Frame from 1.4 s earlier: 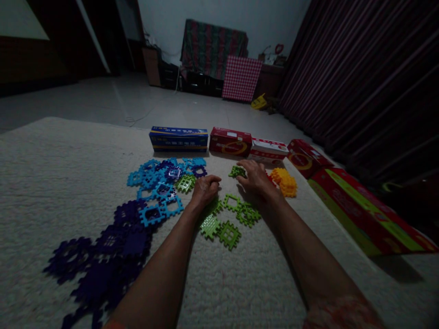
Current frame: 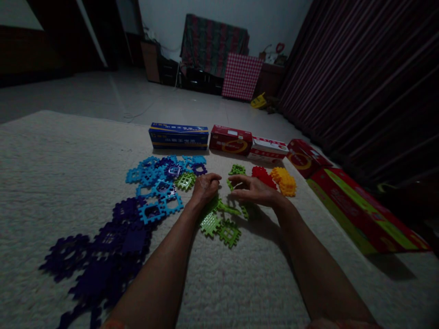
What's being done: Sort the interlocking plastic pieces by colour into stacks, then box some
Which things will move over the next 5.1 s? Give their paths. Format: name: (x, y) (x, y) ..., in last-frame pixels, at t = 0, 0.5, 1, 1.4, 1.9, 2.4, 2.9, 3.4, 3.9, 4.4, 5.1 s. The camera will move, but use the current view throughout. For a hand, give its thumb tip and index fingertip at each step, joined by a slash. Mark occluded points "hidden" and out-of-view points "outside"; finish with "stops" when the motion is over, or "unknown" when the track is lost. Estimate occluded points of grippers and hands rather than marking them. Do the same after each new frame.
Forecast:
green interlocking piece: (234, 183) (240, 166) (238, 170) (238, 170) (238, 170) (238, 170) (238, 170) hidden hidden hidden hidden
green interlocking piece: (250, 213) (250, 213) (250, 213) (250, 214) (251, 214) (250, 205) (248, 195) (241, 165) (239, 168) (239, 168) hidden
green open-frame interlocking piece: (229, 209) (232, 218) (232, 218) (232, 218) (232, 218) (232, 218) (232, 218) (232, 218) (232, 218) (231, 216) (241, 172)
left hand: (215, 182)/(222, 179) (216, 182)/(222, 179) (215, 182)/(222, 179) (214, 181)/(221, 178) (215, 181)/(219, 177) (214, 181)/(219, 177) (215, 182)/(220, 178) (215, 181)/(222, 179) (215, 182)/(221, 178) (213, 180)/(218, 175) (213, 179)/(214, 172)
right hand: (232, 193)/(226, 181) (241, 172)/(237, 160) (245, 174)/(239, 168) (237, 213)/(230, 202) (256, 223)/(239, 204) (251, 214)/(242, 196) (251, 202)/(242, 186) (243, 172)/(237, 161) (239, 199)/(232, 193) (235, 214)/(231, 213) (248, 171)/(245, 168)

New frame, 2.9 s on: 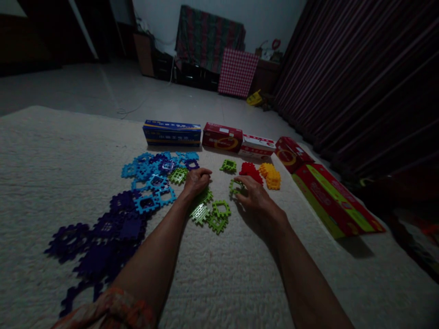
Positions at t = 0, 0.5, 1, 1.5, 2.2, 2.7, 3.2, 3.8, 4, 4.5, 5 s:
green interlocking piece: (236, 187) (232, 160) (229, 163) (229, 163) hidden hidden hidden hidden hidden hidden hidden
green open-frame interlocking piece: (221, 209) (221, 209) (221, 209) (220, 206) (231, 167) stops
left hand: (207, 176)/(212, 173) (206, 176)/(213, 173) (207, 176)/(213, 173) (205, 174)/(209, 170) (204, 173)/(206, 167) (204, 172)/(206, 166) (206, 172)/(206, 166) (205, 172)/(206, 167) (205, 172)/(205, 166) (201, 169)/(201, 163) (205, 173)/(205, 167)
right hand: (238, 194)/(231, 179) (233, 167)/(228, 156) (228, 191)/(222, 186) (224, 205)/(221, 204) (237, 166)/(234, 163) (236, 169)/(234, 166) (237, 168)/(235, 166) (236, 168)/(235, 163) (228, 171)/(224, 169) (212, 197)/(212, 192) (216, 188)/(217, 187)

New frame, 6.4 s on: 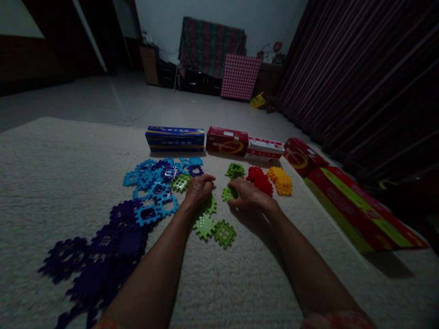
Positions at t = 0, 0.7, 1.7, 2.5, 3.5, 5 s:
green lattice interlocking piece: (229, 194) (236, 173) stops
green solid interlocking piece: (204, 227) (204, 227) (204, 227) (204, 227) (204, 227) (222, 217)
green window-pattern interlocking piece: (181, 184) (181, 184) (181, 184) hidden (211, 190) hidden
left hand: (209, 183)/(215, 179) (209, 183)/(215, 179) (209, 183)/(215, 179) (190, 182)/(192, 173) (217, 190)/(208, 184) (215, 194)/(218, 192)
right hand: (232, 201)/(229, 193) (239, 182)/(237, 167) (236, 193)/(228, 186) (238, 199)/(232, 195) (238, 199)/(231, 194) (225, 232)/(219, 208)

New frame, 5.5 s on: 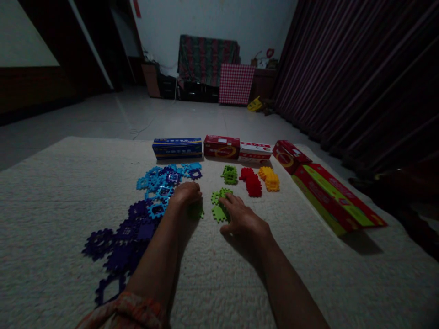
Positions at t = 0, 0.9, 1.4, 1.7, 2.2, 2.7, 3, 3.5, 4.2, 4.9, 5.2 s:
green window-pattern interlocking piece: (196, 209) (208, 224) stops
green interlocking piece: (224, 194) (229, 195) (232, 191) (232, 192) (232, 194) (230, 177) (229, 177) (228, 177) (227, 174) stops
left hand: (198, 195)/(198, 196) (209, 180)/(212, 182) (208, 181)/(212, 182) (208, 180)/(211, 181) (209, 180)/(212, 181) (209, 179)/(213, 181) (209, 179)/(213, 180) (209, 180)/(213, 180) (199, 174)/(202, 170) stops
right hand: (226, 231)/(217, 201) (229, 202)/(223, 191) (232, 193)/(232, 192) (235, 195)/(233, 193) (234, 201)/(228, 191) (232, 183)/(230, 172) (232, 185)/(228, 173) (234, 186)/(230, 174) (219, 204)/(217, 193) (221, 201)/(219, 191) (223, 195)/(219, 193)

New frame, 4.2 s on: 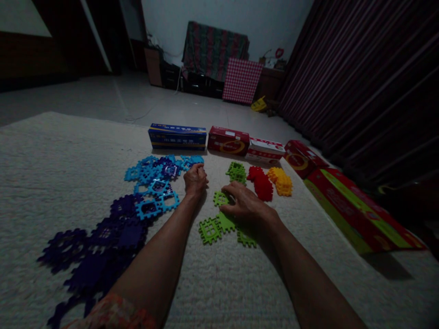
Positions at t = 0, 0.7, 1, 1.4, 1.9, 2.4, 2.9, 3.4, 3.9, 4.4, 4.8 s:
green interlocking piece: (221, 199) (224, 196) (224, 197) (237, 180) (237, 183) (237, 179) (238, 177) (238, 178) (238, 178) (238, 178) hidden
green solid interlocking piece: (226, 221) (226, 221) (226, 221) (226, 221) (226, 221) (226, 221) (226, 221) (226, 221) (228, 219) (236, 204) (240, 182)
right hand: (223, 206)/(221, 193) (225, 203)/(224, 191) (229, 196)/(224, 193) (245, 182)/(240, 180) (243, 182)/(239, 179) (244, 180)/(238, 177) (245, 180)/(239, 172) (234, 197)/(228, 193) (232, 227)/(217, 212) (242, 199)/(233, 195) (247, 182)/(238, 176)

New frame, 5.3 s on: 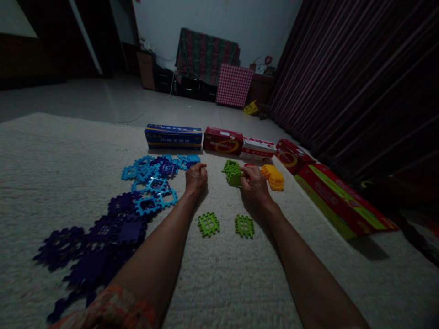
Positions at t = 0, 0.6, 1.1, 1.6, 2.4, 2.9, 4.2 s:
green window-pattern interlocking piece: (244, 226) (244, 226) (244, 226) (244, 226) (244, 226) (244, 226) (238, 215)
green window-pattern interlocking piece: (209, 224) (209, 224) (205, 222) (213, 212) (236, 181) stops
left hand: (202, 169)/(207, 165) (202, 171)/(207, 167) (199, 183)/(207, 177) (200, 177)/(205, 172) (203, 177)/(208, 173) stops
right hand: (244, 178)/(237, 170) (227, 212)/(217, 204) (208, 235)/(202, 231) (220, 211)/(210, 207) (244, 186)/(233, 176) (242, 183)/(237, 172) (243, 216)/(239, 218)

